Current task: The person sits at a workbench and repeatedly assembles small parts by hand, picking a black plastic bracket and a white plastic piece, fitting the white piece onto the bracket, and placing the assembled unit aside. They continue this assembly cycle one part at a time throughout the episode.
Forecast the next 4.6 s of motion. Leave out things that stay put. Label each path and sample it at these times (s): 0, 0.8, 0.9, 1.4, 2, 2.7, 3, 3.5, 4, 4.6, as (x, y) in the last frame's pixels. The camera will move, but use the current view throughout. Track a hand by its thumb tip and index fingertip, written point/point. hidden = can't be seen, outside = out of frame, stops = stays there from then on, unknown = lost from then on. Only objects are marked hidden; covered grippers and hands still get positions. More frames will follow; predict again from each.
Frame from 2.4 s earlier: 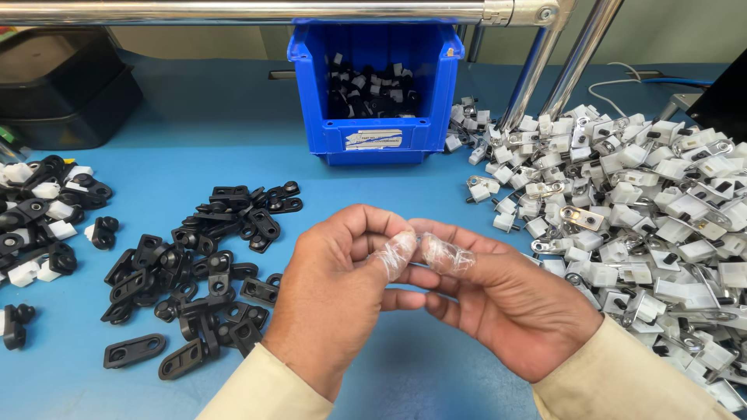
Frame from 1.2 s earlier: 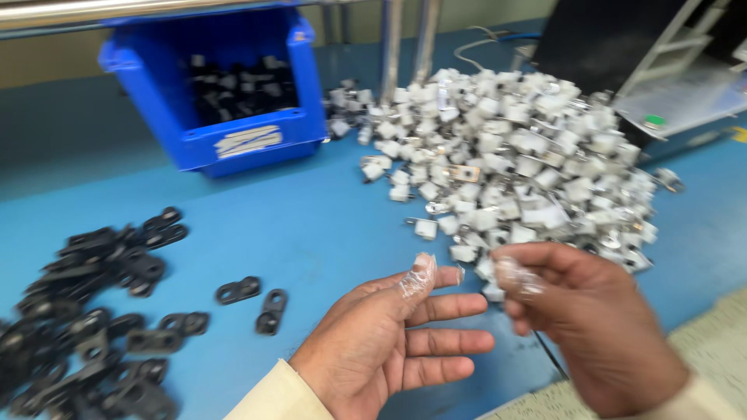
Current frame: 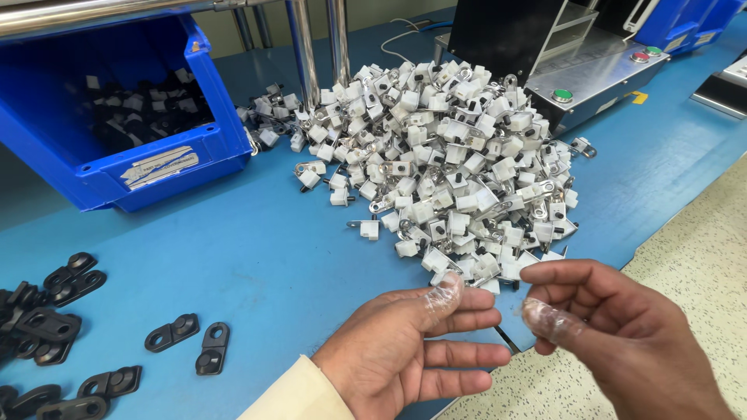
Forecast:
black plastic bracket: (212, 348) (212, 348) (212, 348) (212, 348) (212, 348) (212, 348) (212, 348) (224, 344) (262, 335) (274, 319)
white plastic piece with metal tab: hidden hidden hidden hidden hidden (427, 286) (427, 286) (400, 297) (367, 297) (356, 295)
left hand: (451, 283)/(487, 305) (530, 356)/(529, 330) (551, 354)/(552, 320) (565, 389)/(530, 328) (479, 340)/(478, 340) (226, 338)/(208, 316) (242, 361)/(210, 320) (255, 358)/(235, 319) (270, 319)/(277, 321) (278, 307)/(281, 289)
right hand: (545, 321)/(544, 287) (625, 308)/(593, 308) (618, 312)/(586, 305) (643, 327)/(620, 323) (548, 325)/(544, 315) (453, 268)/(447, 246) (432, 273)/(433, 254) (405, 307)/(397, 281) (401, 299)/(371, 304) (350, 301)/(354, 279)

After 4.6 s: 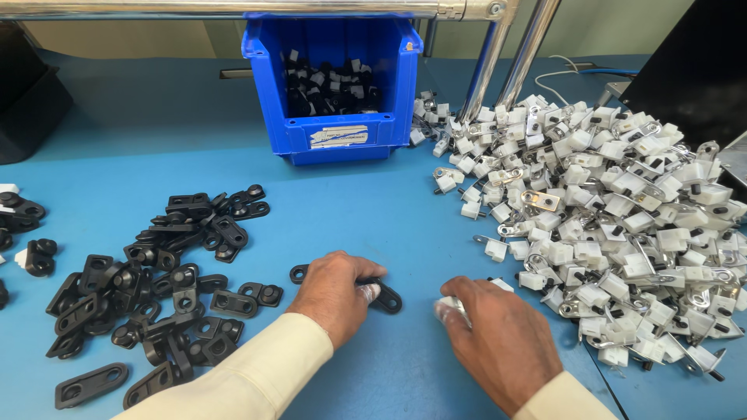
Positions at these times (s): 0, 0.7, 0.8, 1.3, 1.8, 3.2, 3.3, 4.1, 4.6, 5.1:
black plastic bracket: (384, 297) (388, 296) (389, 297) (417, 318) (425, 323) (422, 311) (429, 320) (410, 301) (409, 304) (398, 303)
white plastic piece with metal tab: (451, 307) (459, 310) (454, 313) (449, 302) (432, 305) (426, 295) (425, 295) (416, 292) (415, 297) (399, 310)
left hand: (375, 289)/(379, 274) (378, 285)/(376, 280) (379, 285)/(379, 278) (404, 304)/(393, 304) (408, 320)/(393, 316) (437, 316)/(410, 335) (423, 309)/(413, 332) (418, 311)/(402, 290) (428, 325)/(403, 288) (413, 325)/(405, 292)
right hand: (442, 311)/(449, 292) (463, 327)/(465, 285) (450, 325)/(452, 287) (446, 312)/(458, 281) (437, 321)/(436, 285) (434, 301)/(422, 283) (428, 298)/(415, 282) (426, 301)/(411, 272) (411, 295)/(414, 293) (409, 305)/(413, 309)

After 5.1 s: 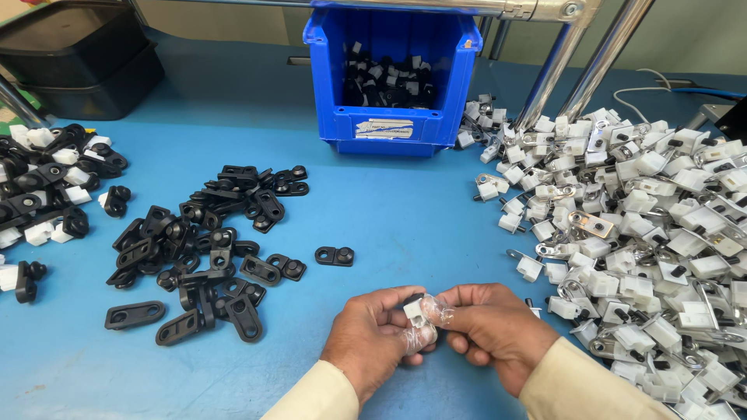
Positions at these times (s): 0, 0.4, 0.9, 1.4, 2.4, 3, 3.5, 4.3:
black plastic bracket: (414, 304) (408, 300) (413, 300) (407, 298) (408, 281) (410, 303) (412, 298) (397, 297)
white plastic piece with metal tab: (417, 313) (413, 308) (417, 308) (405, 303) (408, 285) (416, 309) (413, 301) (397, 299)
left hand: (429, 331)/(427, 297) (431, 317)/(416, 297) (424, 315)/(416, 293) (416, 307)/(405, 291) (401, 290)/(407, 297) (417, 312)/(411, 305) (416, 305)/(415, 314) (399, 295)/(403, 312)
right hand: (428, 310)/(432, 315) (441, 317)/(424, 296) (442, 303)/(435, 313) (440, 291)/(424, 312) (425, 286)/(413, 290) (428, 288)/(420, 298) (431, 276)/(423, 302) (430, 322)/(410, 284)

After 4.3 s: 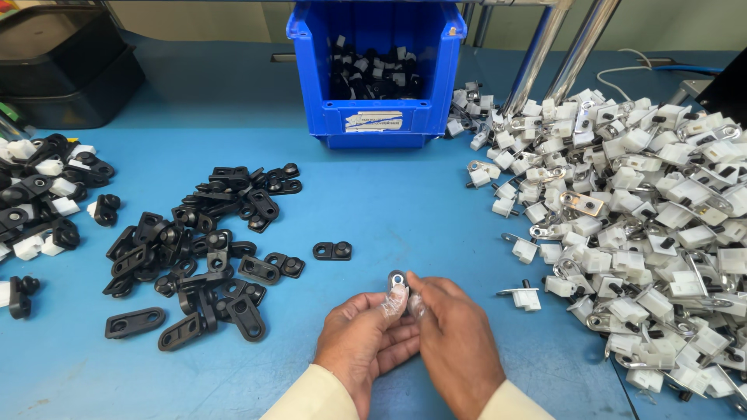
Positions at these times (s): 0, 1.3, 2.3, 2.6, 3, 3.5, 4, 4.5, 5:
black plastic bracket: (397, 287) (387, 214) hidden hidden hidden hidden hidden hidden hidden
white plastic piece with metal tab: (397, 289) (401, 210) hidden hidden hidden hidden hidden hidden hidden
black plastic bracket: (333, 251) (333, 251) (369, 281) (377, 292) (377, 291) (411, 306) (400, 297) (419, 307) (412, 307)
white plastic piece with metal tab: (525, 299) hidden (453, 294) (450, 303) (444, 318) (420, 291) (411, 297) (413, 285) (414, 284)
left hand: (399, 285)/(403, 301) (366, 310)/(363, 296) (371, 259)/(372, 256) (366, 283)/(366, 270) (366, 286)/(367, 272) (393, 297)/(391, 293) (385, 292)/(392, 304) (395, 298)/(393, 300) (402, 297)/(394, 314)
right hand: (430, 310)/(409, 274) (426, 206)/(415, 198) (449, 294)/(455, 272) (442, 313)/(446, 283) (441, 326)/(444, 297) (418, 302)/(426, 277) (417, 309)/(415, 283) (425, 293)/(409, 268) (415, 291)/(406, 271)

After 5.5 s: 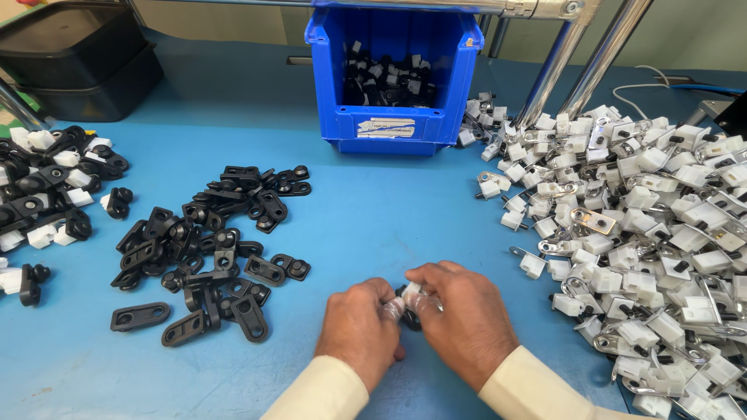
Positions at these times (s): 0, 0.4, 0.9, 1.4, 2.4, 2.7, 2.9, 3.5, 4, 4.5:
black plastic bracket: (409, 313) (406, 299) (403, 296) (406, 305) (406, 304) (416, 315) (411, 308) (413, 293) (407, 296) (417, 310)
white plastic piece with metal tab: (412, 293) (415, 292) (402, 300) (404, 306) (407, 308) (417, 315) (414, 310) (412, 298) (409, 301) (428, 311)
left hand: (394, 305)/(400, 310) (410, 312)/(404, 278) (411, 311)/(399, 282) (410, 320)/(405, 288) (413, 320)/(409, 287) (410, 336)/(426, 298) (417, 330)/(416, 292) (426, 312)/(416, 282) (422, 308)/(405, 289) (424, 313)/(419, 301)
right hand: (418, 299)/(411, 272) (418, 295)/(415, 275) (419, 274)/(420, 296) (415, 291)/(417, 305) (424, 301)/(422, 311) (432, 306)/(432, 317) (437, 313)/(425, 309) (434, 316)/(426, 315) (432, 306)/(426, 314) (442, 295)/(435, 293)

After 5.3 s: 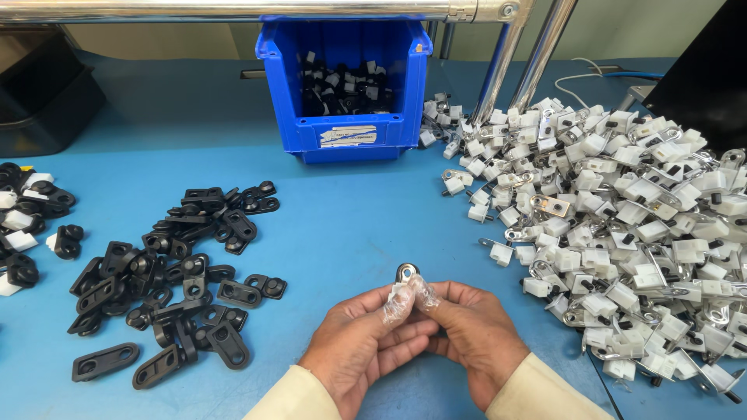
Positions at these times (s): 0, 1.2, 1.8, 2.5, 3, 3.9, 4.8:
black plastic bracket: (406, 278) (408, 295) (415, 317) (416, 308) (415, 310) (416, 297) (408, 295)
white plastic piece with metal tab: (406, 280) (410, 297) (423, 318) (422, 307) (421, 311) (417, 298) (407, 297)
left hand: (403, 286)/(420, 292) (411, 302)/(411, 312) (428, 324)/(416, 319) (427, 317)/(412, 314) (427, 322)/(412, 318) (417, 303)/(417, 312) (408, 291)/(408, 312)
right hand: (420, 287)/(414, 300) (423, 283)/(416, 297) (424, 289)/(422, 301) (427, 276)/(422, 295) (432, 290)/(426, 302) (436, 285)/(426, 293) (430, 357)/(406, 310)

